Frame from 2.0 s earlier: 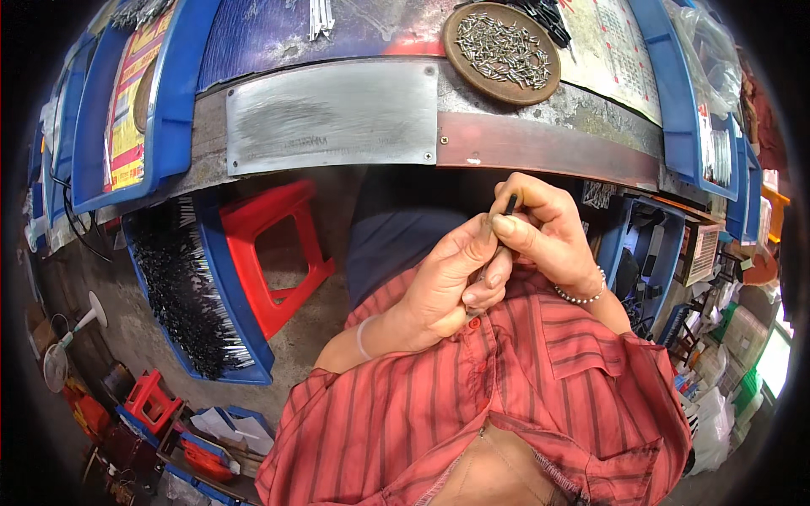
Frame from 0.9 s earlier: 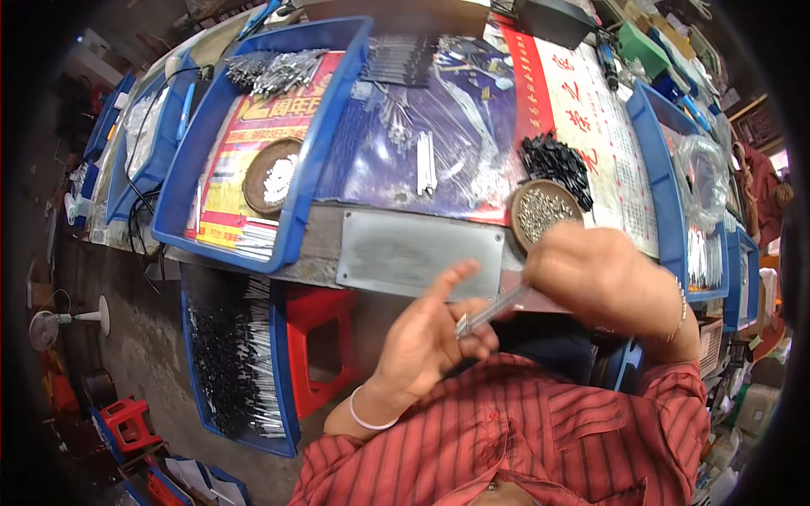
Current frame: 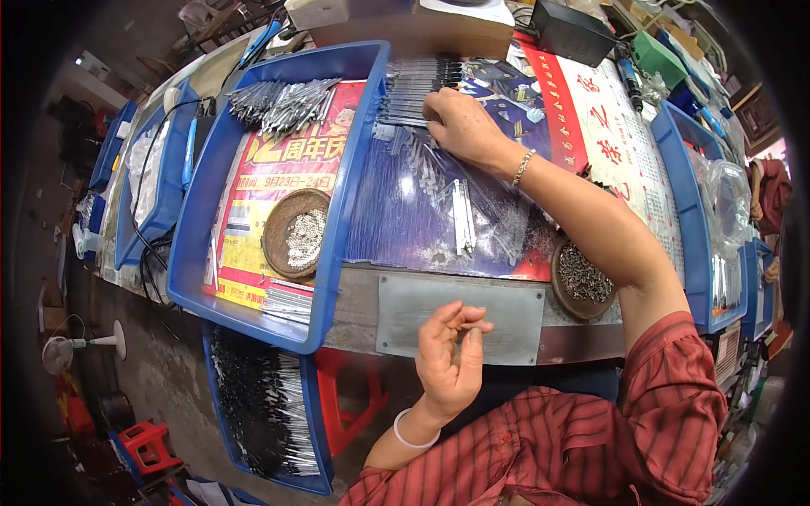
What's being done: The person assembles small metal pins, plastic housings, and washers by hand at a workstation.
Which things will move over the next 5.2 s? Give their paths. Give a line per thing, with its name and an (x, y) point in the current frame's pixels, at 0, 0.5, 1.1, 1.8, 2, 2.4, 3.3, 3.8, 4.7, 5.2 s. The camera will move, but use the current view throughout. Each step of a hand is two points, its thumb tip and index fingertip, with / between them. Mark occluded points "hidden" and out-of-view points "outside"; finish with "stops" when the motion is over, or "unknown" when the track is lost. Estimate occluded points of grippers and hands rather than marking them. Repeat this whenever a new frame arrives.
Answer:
silver metal compass leg with needle tip: hidden hidden hidden hidden hidden (649, 312) (639, 346) (587, 389) (584, 421) (571, 411)
silver metal compass leg with clamp: hidden hidden hidden hidden hidden hidden (560, 354) (571, 391) (559, 410) (550, 401)
left hand: (476, 334)/(456, 301) (462, 319)/(458, 296) (461, 369)/(467, 355) (434, 194)/(422, 168) (437, 194)/(419, 169) (403, 197)/(391, 188) (566, 361)/(568, 341) (594, 387)/(594, 391) (592, 413)/(585, 411) (583, 402)/(572, 409)
right hand: (435, 123)/(437, 117) (656, 224)/(657, 218) (619, 227)/(621, 212) (622, 217)/(620, 201) (637, 229)/(637, 208) (654, 313)/(650, 292) (638, 349)/(645, 337) (590, 414)/(598, 414) (594, 399)/(588, 398) (601, 400)/(598, 390)

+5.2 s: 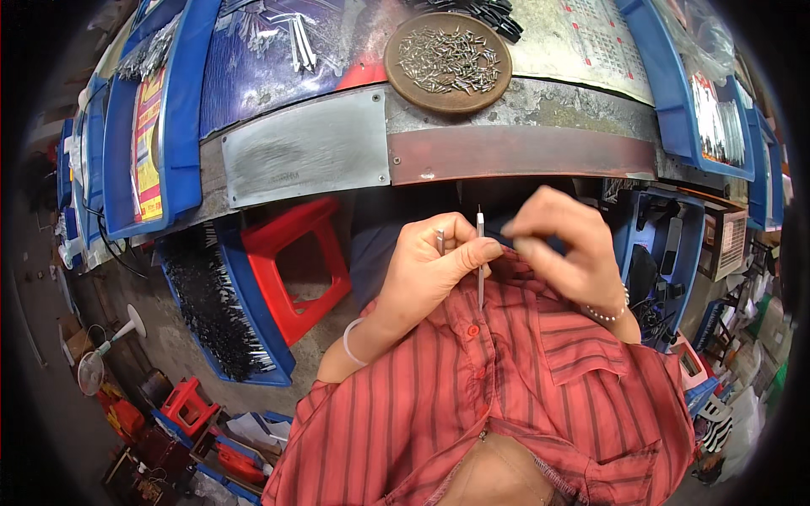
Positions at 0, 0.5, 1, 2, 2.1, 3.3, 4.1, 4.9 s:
silver metal compass leg with needle tip: (480, 259) (470, 224) (499, 256) (499, 265) (498, 265) (476, 278) (490, 255) (484, 241)
silver metal compass leg with clamp: (440, 242) (427, 237) (449, 228) (479, 226) (479, 226) hidden (484, 255) (477, 241)
left hand: (494, 245)/(483, 256) (472, 236)/(465, 251) (459, 233)/(468, 209) (474, 239)/(486, 223) (475, 238)/(487, 221) (487, 250)/(480, 256) (495, 233)/(505, 237) (448, 178)/(500, 205)
right hand: (522, 244)/(511, 227) (485, 301)/(492, 296) (511, 270)/(513, 249) (504, 243)/(497, 239) (504, 243)/(496, 240) (481, 230)/(488, 234) (480, 189)/(497, 209) (481, 171)/(493, 194)

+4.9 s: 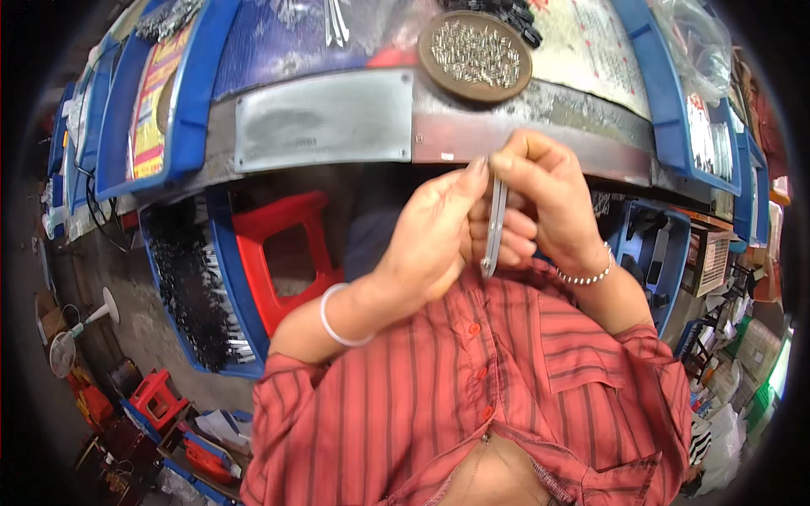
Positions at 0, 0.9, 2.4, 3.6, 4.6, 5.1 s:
silver metal compass leg with needle tip: (497, 221) (472, 233) (514, 216) hidden (473, 254) (455, 225)
silver metal compass leg with clamp: (491, 221) (467, 231) (510, 215) hidden (469, 253) (451, 224)
black plastic compass head: hidden hidden (535, 203) (499, 227) (479, 217) (458, 189)
left hand: (468, 159)/(513, 191) (454, 207)/(487, 236) (496, 185)/(522, 217) (481, 219)/(507, 246) (460, 208)/(490, 231) (433, 184)/(469, 206)
right hand: (500, 155)/(509, 178) outside (540, 207)/(528, 193) (499, 201)/(509, 214) (479, 180)/(486, 199) (453, 145)/(462, 173)

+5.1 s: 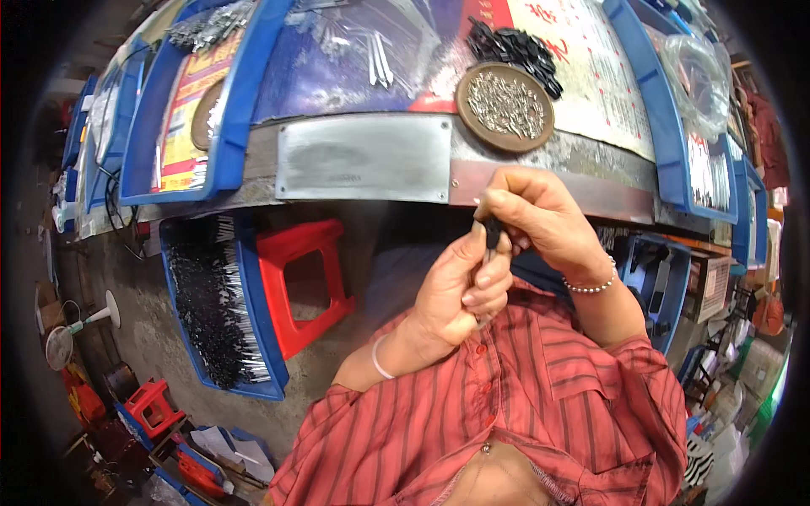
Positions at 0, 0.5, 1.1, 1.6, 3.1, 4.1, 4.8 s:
black plastic compass head: (492, 231) (487, 231) (497, 227) (502, 223) (502, 220) (500, 207) (503, 217)
small metal pin: hidden hidden (514, 104) (528, 221) (501, 227) (503, 217) (512, 225)
left hand: (469, 225)/(500, 246) (464, 233)/(498, 247) (474, 225)/(509, 242) (479, 222)/(511, 233) (488, 224)/(496, 234) (485, 211)/(494, 217) (478, 215)/(506, 228)
right hand: (492, 193)/(497, 217) (513, 103)/(517, 94) (525, 106)/(519, 95) (541, 219)/(533, 212) (510, 228)/(505, 193) (515, 221)/(519, 212) (520, 232)/(521, 222)

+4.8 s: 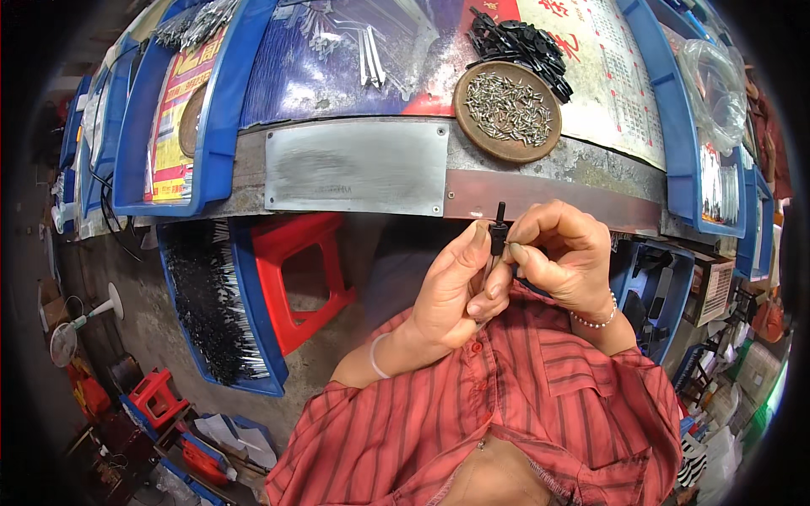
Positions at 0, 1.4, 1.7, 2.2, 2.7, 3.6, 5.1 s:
silver metal compass leg with needle tip: (491, 268) (487, 293) (490, 292) (487, 276) (490, 269) hidden (444, 277)
silver metal compass leg with clamp: (487, 267) (483, 292) (486, 291) (483, 274) (486, 268) hidden (439, 276)
black plastic compass head: (499, 233) (508, 259) (503, 264) (500, 245) (497, 237) (505, 247) (471, 241)
small metal pin: hidden hidden hidden (526, 100) (510, 241) (502, 254) (472, 241)
left hand: (472, 231)/(501, 244) (484, 252)/(514, 267) (483, 255)/(509, 280) (476, 238)/(505, 261) (475, 233)/(503, 248) (486, 250)/(512, 228) (456, 243)/(482, 231)
right hand: (517, 250)/(518, 240) (519, 219)/(519, 229) (536, 114)/(538, 100) (535, 106)/(538, 100) (520, 249)/(520, 240) (508, 259)/(496, 242) (493, 224)/(469, 204)

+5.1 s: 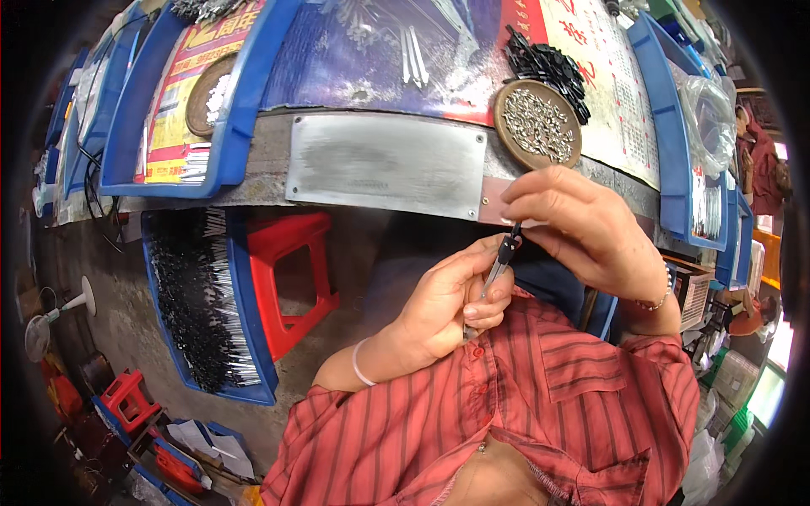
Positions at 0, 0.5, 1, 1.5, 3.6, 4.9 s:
silver metal compass leg with needle tip: (491, 280) (402, 131) outside outside hidden hidden
silver metal compass leg with clamp: (487, 278) (398, 124) outside outside hidden hidden
black plastic compass head: (509, 247) (467, 115) (412, 32) outside hidden hidden
left hand: (487, 249)/(512, 239) (344, 170)/(389, 148) (359, 175)/(320, 136) (362, 172)/(324, 134) (392, 25)/(381, 5) (427, 139)/(423, 106)
right hand: (537, 232)/(521, 212) (491, 123)/(490, 103) (372, 2)/outside outside (600, 283)/(604, 267) (685, 173)/(682, 164)

